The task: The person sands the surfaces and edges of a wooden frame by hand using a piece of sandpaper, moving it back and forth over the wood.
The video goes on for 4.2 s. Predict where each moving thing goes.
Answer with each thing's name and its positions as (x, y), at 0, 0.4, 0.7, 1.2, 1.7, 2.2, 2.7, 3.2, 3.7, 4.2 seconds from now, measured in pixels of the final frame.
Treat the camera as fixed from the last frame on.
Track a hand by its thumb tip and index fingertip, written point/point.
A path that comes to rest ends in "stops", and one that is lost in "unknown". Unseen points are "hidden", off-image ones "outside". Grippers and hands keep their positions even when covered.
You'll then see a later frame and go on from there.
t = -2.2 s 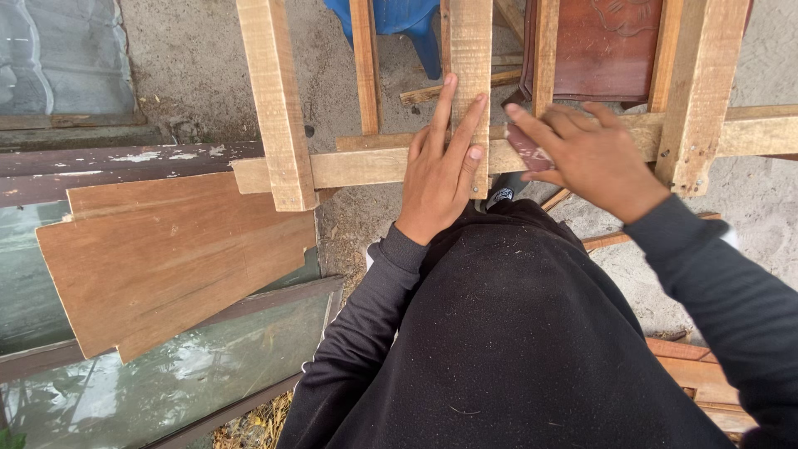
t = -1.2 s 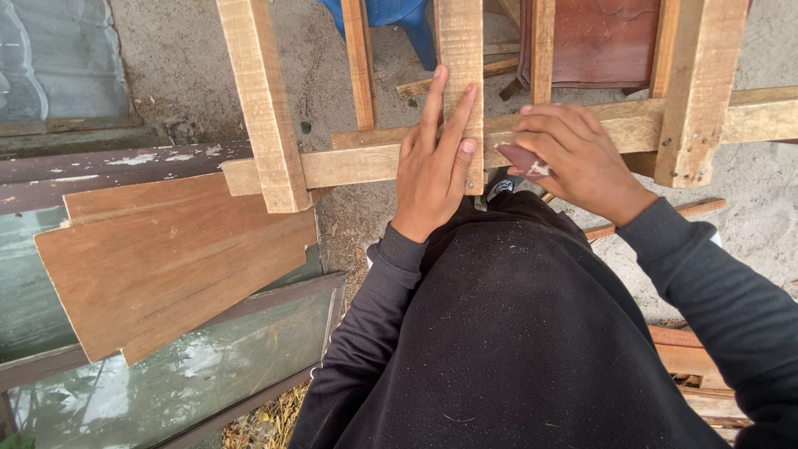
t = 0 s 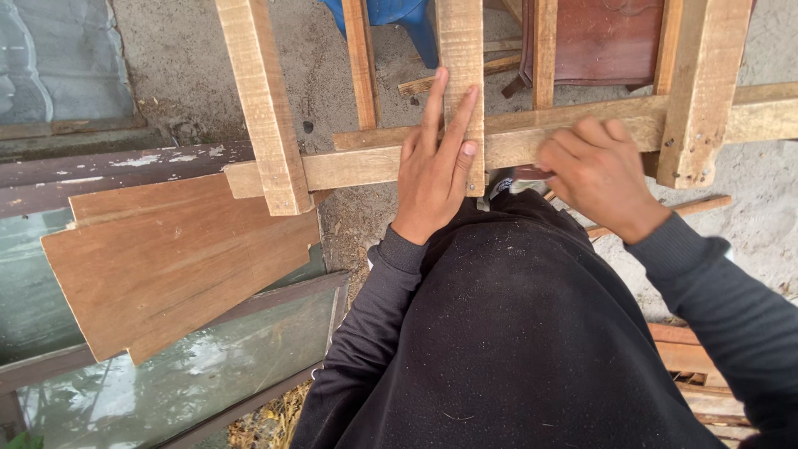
folded maroon sandpaper: (534, 172) (527, 173) (497, 177) (539, 176) (545, 163) (557, 134) (542, 134) (528, 161) (531, 160) (539, 159)
left hand: (468, 141)/(472, 91) (467, 142)/(471, 93) (466, 142)/(470, 92) (466, 140)/(470, 91) (469, 141)/(473, 90) (467, 141)/(471, 92) (466, 139)/(470, 89) (484, 150)/(490, 97) (514, 153)/(515, 114) (549, 162)/(527, 121)
right hand: (545, 174)/(549, 169) (527, 179)/(540, 157) (512, 183)/(514, 162) (532, 171)/(555, 163) (531, 178)/(537, 132) (557, 128)/(560, 87) (537, 172)/(516, 111) (531, 169)/(528, 117) (547, 163)/(552, 121) (539, 186)/(541, 118)

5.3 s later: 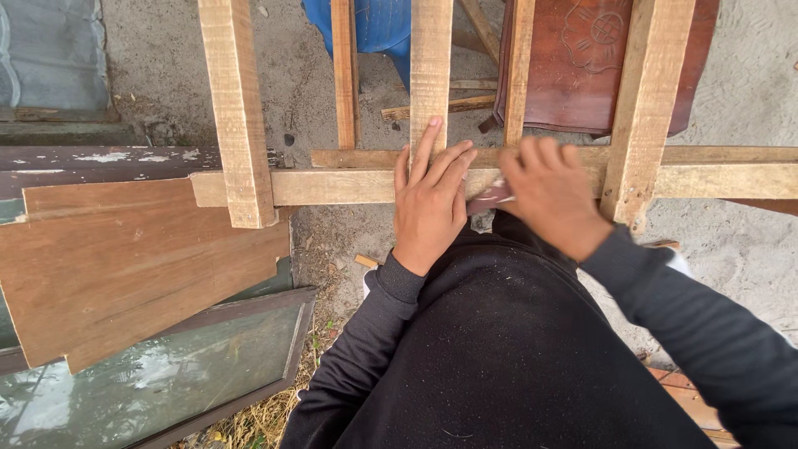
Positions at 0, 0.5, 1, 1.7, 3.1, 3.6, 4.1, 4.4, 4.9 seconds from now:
folded maroon sandpaper: (493, 196) (516, 194) (513, 198) (593, 188) (647, 186) (653, 194) (654, 198) (671, 199) (669, 202)
left hand: (457, 182)/(472, 153) (456, 182)/(470, 153) (459, 177)/(474, 148) (555, 193)/(557, 150) (687, 159)/(707, 111) (680, 162)/(697, 120) (677, 166)/(706, 120) (664, 169)/(700, 121) (665, 159)/(698, 118)
right hand: (495, 210)/(506, 156) (501, 222)/(530, 165) (515, 214)/(535, 164) (590, 186)/(618, 163) (646, 194)/(652, 140) (656, 188)/(655, 145) (649, 209)/(651, 157) (661, 206)/(661, 149) (676, 199)/(680, 134)

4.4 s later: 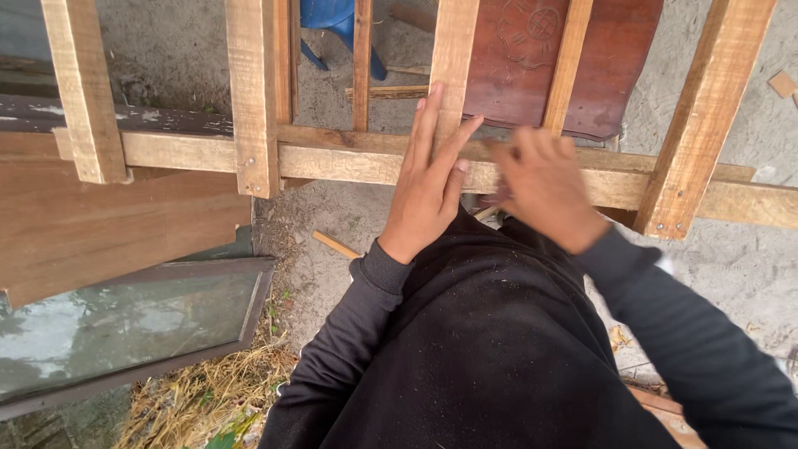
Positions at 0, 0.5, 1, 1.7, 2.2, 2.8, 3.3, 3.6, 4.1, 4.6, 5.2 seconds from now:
folded maroon sandpaper: (496, 197) (500, 201) (545, 191) (571, 186) (574, 185) (564, 177) (529, 203) (540, 181) (532, 183) (559, 189) (582, 182)
left hand: (458, 164)/(477, 119) (462, 155)/(478, 116) (558, 205)/(555, 166) (557, 195)/(557, 147) (568, 184)/(567, 135) (564, 178)/(552, 111) (473, 153)/(491, 127) (473, 158)/(492, 133) (491, 174)/(510, 148) (583, 164)/(577, 128) (574, 171)/(559, 119)
right hand: (492, 204)/(485, 146) (512, 199)/(506, 133) (538, 214)/(531, 136) (576, 173)/(572, 132) (556, 218)/(588, 191) (557, 209)/(567, 136) (532, 204)/(544, 163) (536, 202)/(540, 159) (524, 204)/(519, 149) (563, 203)/(557, 159) (568, 208)/(556, 160)

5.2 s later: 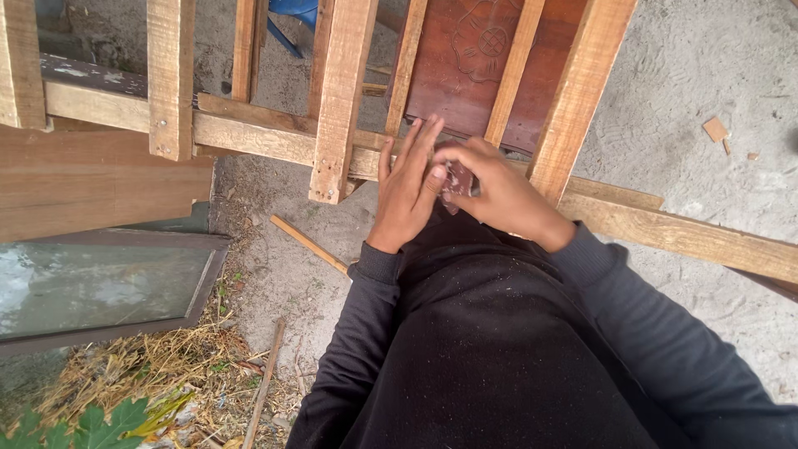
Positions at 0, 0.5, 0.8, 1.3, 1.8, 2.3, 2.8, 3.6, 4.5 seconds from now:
folded maroon sandpaper: (456, 182) (507, 195) (546, 191) (622, 212) (599, 210) (596, 216) (742, 252) (792, 262) outside
left hand: (437, 169)/(436, 123) (451, 168)/(451, 139) (513, 190)/(509, 143) (556, 191)/(531, 146) (556, 192)/(536, 147) (546, 195)/(526, 152) (701, 232)/(690, 190) (717, 226)/(712, 200) outside
right hand: (443, 204)/(437, 160) (476, 213)/(497, 186) (526, 185)/(539, 171) (602, 235)/(596, 198) (582, 244)/(583, 180) (567, 240)/(586, 185) (741, 263)/(739, 219) (788, 274)/(765, 231) outside

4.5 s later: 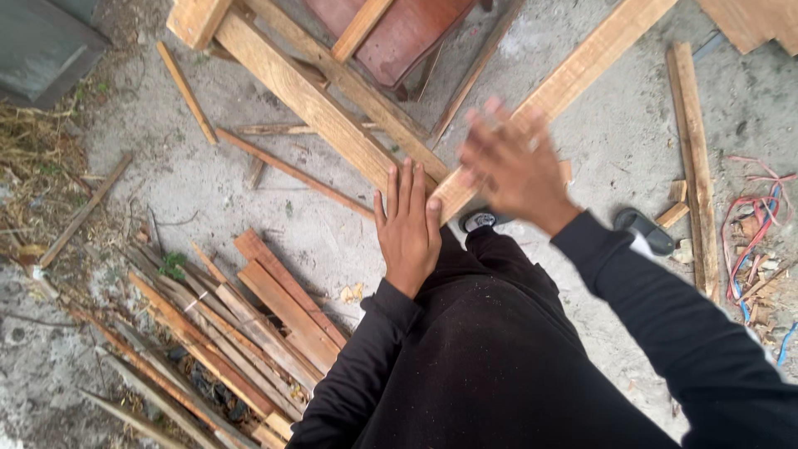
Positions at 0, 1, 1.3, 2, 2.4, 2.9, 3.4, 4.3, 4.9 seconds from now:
folded maroon sandpaper: (476, 168) outside outside outside outside outside outside outside outside
left hand: (437, 195)/(422, 158) (546, 107)/(522, 70) (647, 10)/outside outside outside outside outside outside outside
right hand: (468, 175)/(461, 140) outside outside outside outside outside outside outside outside

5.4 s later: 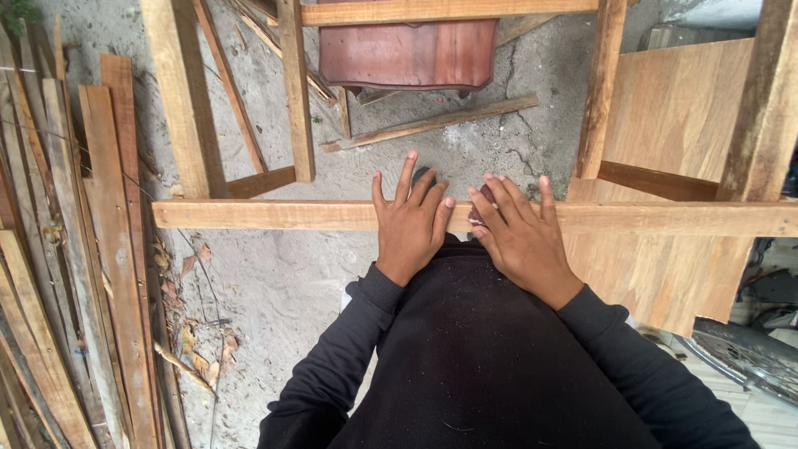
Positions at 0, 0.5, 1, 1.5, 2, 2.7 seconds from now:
folded maroon sandpaper: (484, 207) (461, 200) (464, 202) (417, 205) (333, 204) (251, 211)
left hand: (451, 201)/(446, 184) (435, 198)/(435, 187) (431, 202)/(431, 191) (355, 191)/(353, 177) (315, 202)/(297, 171) (201, 225)/(186, 193)
right hand: (478, 228)/(477, 189) (450, 233)/(447, 187) (449, 232)/(450, 186) (409, 236)/(402, 185) (341, 238)/(323, 190) (242, 247)/(240, 191)

